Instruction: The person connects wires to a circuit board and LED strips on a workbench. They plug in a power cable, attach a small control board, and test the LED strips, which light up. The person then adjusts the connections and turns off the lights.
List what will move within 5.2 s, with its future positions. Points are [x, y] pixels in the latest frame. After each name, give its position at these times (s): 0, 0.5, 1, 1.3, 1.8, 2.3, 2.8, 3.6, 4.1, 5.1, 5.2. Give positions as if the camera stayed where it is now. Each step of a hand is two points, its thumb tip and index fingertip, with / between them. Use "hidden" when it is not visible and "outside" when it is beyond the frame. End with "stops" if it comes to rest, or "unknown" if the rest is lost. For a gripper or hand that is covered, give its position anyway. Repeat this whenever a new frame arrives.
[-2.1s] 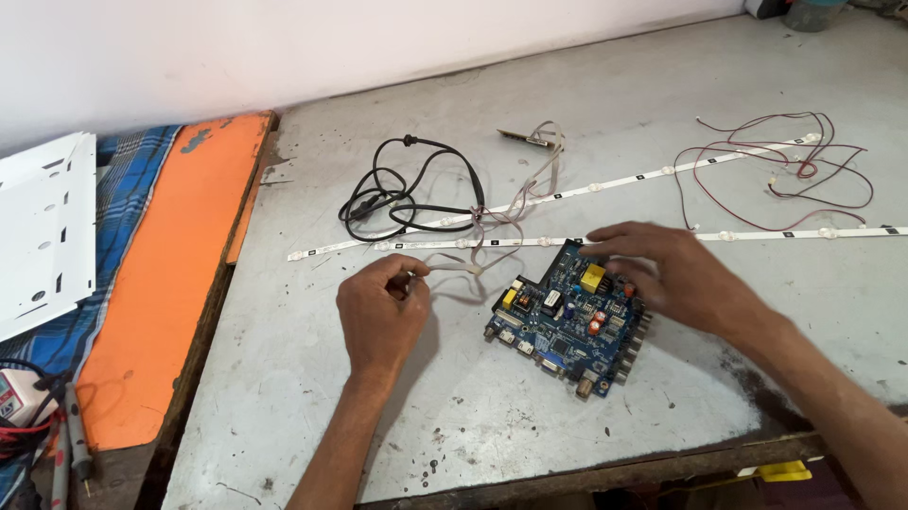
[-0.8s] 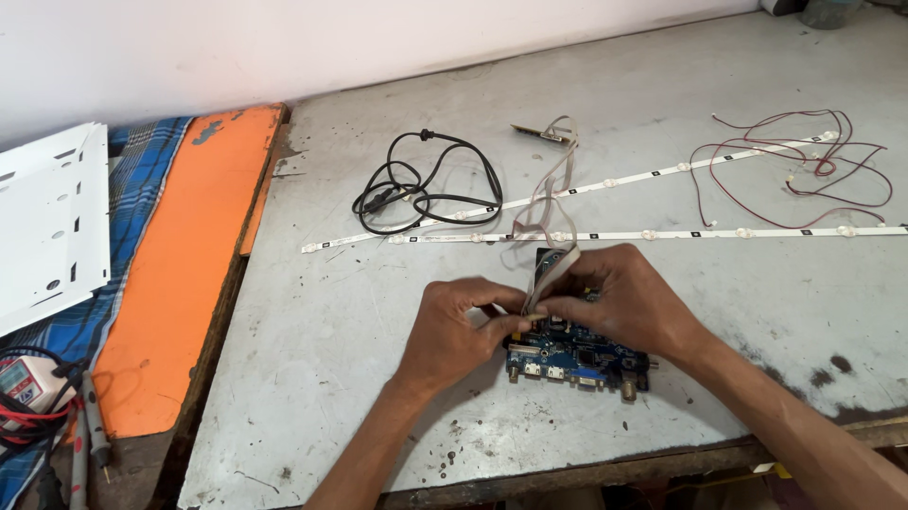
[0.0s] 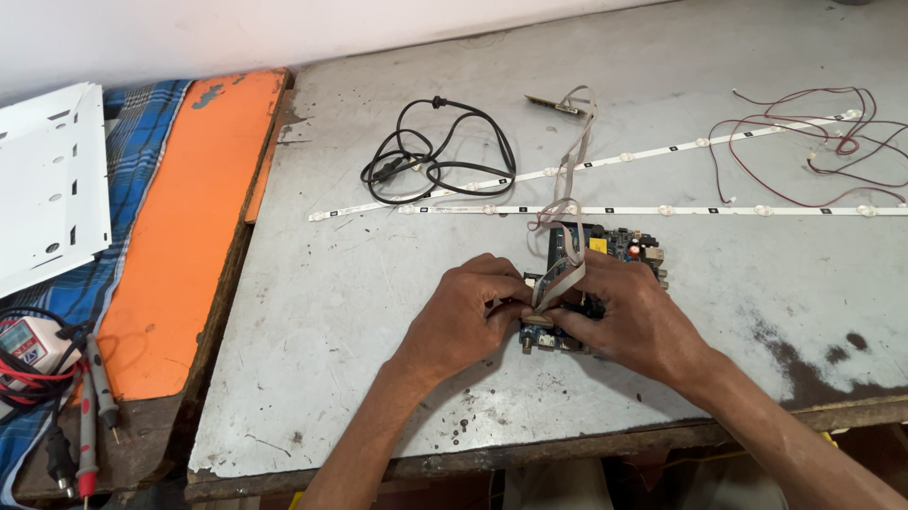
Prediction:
blue main circuit board: [593, 283] [595, 285] [584, 287] [584, 287] [586, 286] [598, 293] [601, 296] [613, 328] stops
small green control board with grey ribbon cable: [563, 201] [566, 204] [556, 207] [556, 210] [545, 220] [557, 221] [560, 227] [564, 245] [552, 238] [392, 374] [392, 374]
left hand: [527, 317]/[535, 310] [524, 322]/[533, 310] [515, 324]/[527, 312] [513, 319]/[525, 312] [513, 318]/[526, 299] [514, 310]/[511, 317] [518, 312]/[509, 326] [495, 315]/[487, 322] [485, 232]/[485, 201] [335, 369]/[185, 314] [332, 360]/[186, 271]
right hand: [551, 318]/[545, 296] [548, 331]/[537, 300] [569, 322]/[544, 308] [569, 328]/[537, 310] [577, 320]/[543, 303] [555, 327]/[541, 306] [555, 338]/[531, 317] [645, 334]/[622, 334] [554, 155]/[562, 111] [469, 320]/[434, 263] [526, 238]/[505, 203]

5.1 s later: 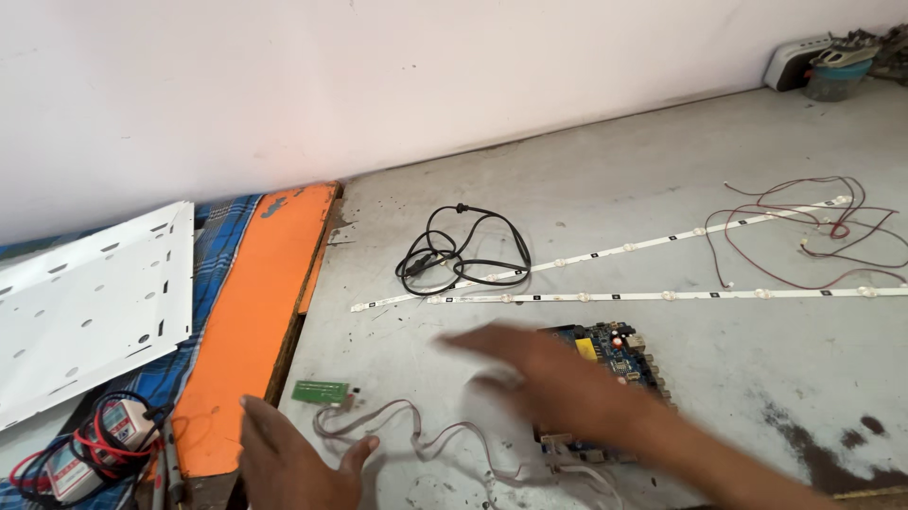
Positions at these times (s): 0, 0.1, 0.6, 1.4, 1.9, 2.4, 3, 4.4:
black power cord: [460, 255] [460, 255] [478, 245] [489, 249] [468, 256] [471, 252] [319, 239] [331, 327]
left hand: [371, 443]/[250, 395] [368, 435]/[254, 360] [466, 276]/[450, 231] [407, 298]/[401, 256] [408, 304]/[397, 263] [466, 210]/[465, 231] [306, 116]/[287, 117] [507, 405]/[521, 388]
right hand: [484, 396]/[452, 346] [532, 319]/[512, 289] [628, 283]/[625, 254] [602, 306]/[594, 271] [547, 258]/[540, 241] [508, 227]/[513, 214] [445, 296]/[425, 266] [563, 340]/[557, 319]

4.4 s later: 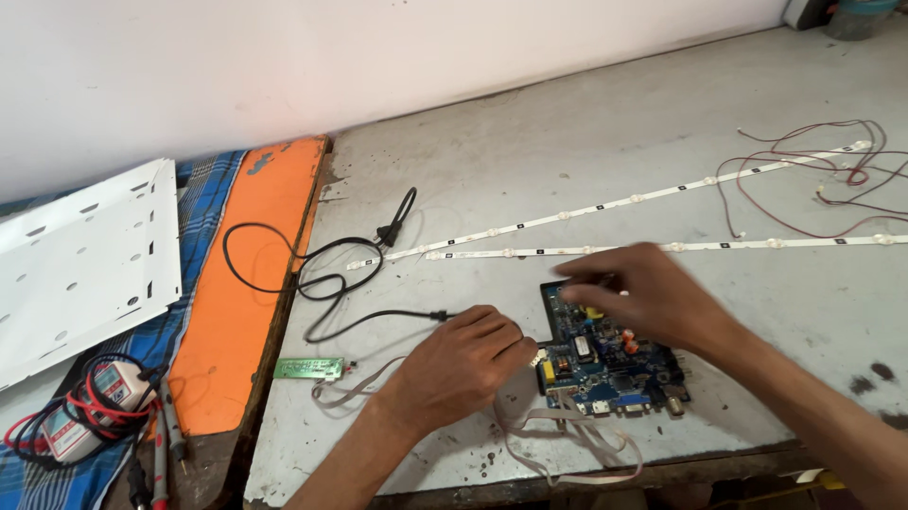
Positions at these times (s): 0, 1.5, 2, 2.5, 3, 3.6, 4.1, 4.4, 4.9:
black power cord: [324, 283] [302, 298] stops
long red and black wire: [800, 187] [800, 187] [800, 187] [800, 187] [799, 179] [804, 166] outside [669, 26] [635, 166]
left hand: [511, 364]/[525, 346] [530, 372]/[526, 366] [516, 379]/[521, 369] [522, 373]/[525, 368] [530, 303]/[528, 282] [597, 262]/[604, 228] outside [643, 38]/[642, 40] [461, 132]/[475, 118]
right hand: [569, 298]/[562, 277] [648, 349]/[660, 297] [645, 351]/[656, 295] [657, 349]/[659, 304] [851, 168]/[861, 136] [809, 132]/[797, 135] outside outside [856, 207]/[844, 214]

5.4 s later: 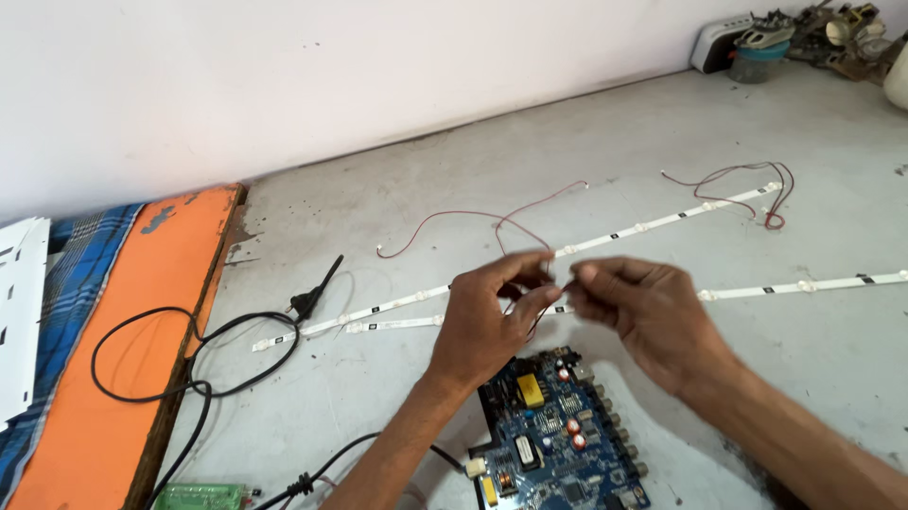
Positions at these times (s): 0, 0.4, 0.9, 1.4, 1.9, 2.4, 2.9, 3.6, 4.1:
long red and black wire: [508, 229] [510, 234] [511, 242] [513, 236] [512, 235] [511, 234] [511, 236] [476, 272] [453, 301]
left hand: [561, 290]/[554, 258] [532, 291]/[535, 288] [538, 326]/[543, 323] [526, 336]/[530, 341] [525, 342]/[530, 344] [525, 345]/[530, 348] [519, 345]/[529, 343] [400, 251]/[389, 259] [277, 257]/[274, 227]
right hand: [597, 274]/[578, 274] [579, 291]/[556, 292] [556, 331]/[552, 332] [553, 339]/[548, 335] [548, 341]/[545, 338] [550, 343]/[547, 337] [547, 339]/[549, 339] [546, 344]/[551, 341] [546, 348]/[553, 346]

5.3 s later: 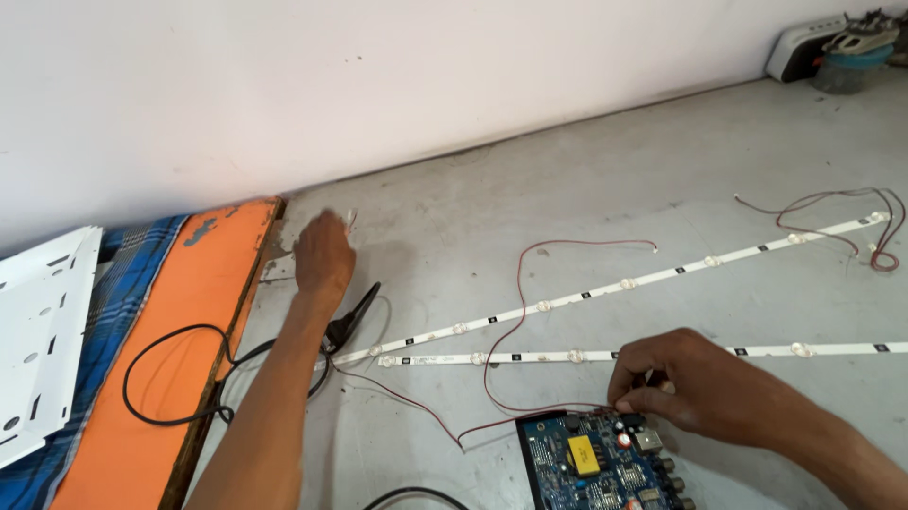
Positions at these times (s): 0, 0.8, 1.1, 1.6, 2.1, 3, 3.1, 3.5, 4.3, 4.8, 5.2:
long red and black wire: [490, 371] [511, 340] [512, 339] [519, 330] [531, 309] [561, 322] [558, 323] [587, 305] [596, 301] [592, 289] [589, 290]
white LED strip: [738, 351] [738, 351] [738, 351] [738, 351] [738, 351] [738, 351] [738, 351] [738, 351] [738, 351] [709, 364] [683, 361]
left hand: [336, 238]/[338, 229] [529, 398]/[541, 389] [547, 404]/[544, 391] [570, 383]/[564, 374] [553, 373]/[551, 361] [526, 351]/[528, 343] [516, 340]/[523, 337] [531, 356]/[533, 355] [557, 362]/[560, 358] [537, 360]/[532, 358] [517, 372]/[524, 355]
right hand: [615, 407]/[614, 406] [593, 369]/[587, 355] [592, 370]/[583, 352] [589, 372]/[591, 328] [581, 383]/[581, 321] [635, 327]/[629, 331] [670, 290]/[663, 294] [767, 286]/[726, 268] [582, 380]/[568, 358] [564, 372]/[562, 358] [553, 387]/[545, 373]

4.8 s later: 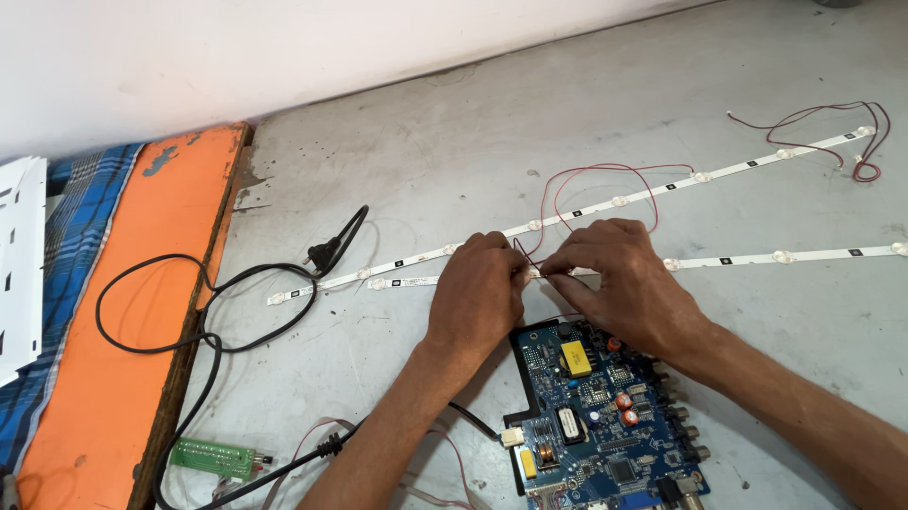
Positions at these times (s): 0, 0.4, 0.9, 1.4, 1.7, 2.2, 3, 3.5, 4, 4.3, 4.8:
long red and black wire: [582, 205] [579, 207] [572, 206] [568, 191] [569, 188] [568, 186] [570, 185] [566, 187] [561, 191] stops
white LED strip: [695, 262] [675, 259] [644, 226] [646, 224] [648, 222] [647, 220] [648, 220] [647, 219] [646, 222] [647, 220] [642, 209]
left hand: [526, 277]/[520, 276] [505, 290]/[513, 275] [508, 269]/[508, 277] [508, 267]/[508, 272] [507, 267]/[510, 274] [509, 266]/[511, 274] [511, 264]/[510, 282] [518, 283]/[513, 271] [522, 278]/[512, 267] stops
right hand: [552, 286]/[551, 273] [542, 300]/[534, 287] [539, 286]/[532, 268] [538, 282]/[547, 234] [537, 278]/[549, 238] [530, 277]/[544, 237] [539, 276]/[551, 237] [537, 271]/[548, 244] [532, 279]/[532, 268] [532, 276]/[538, 270] [541, 275]/[549, 268]

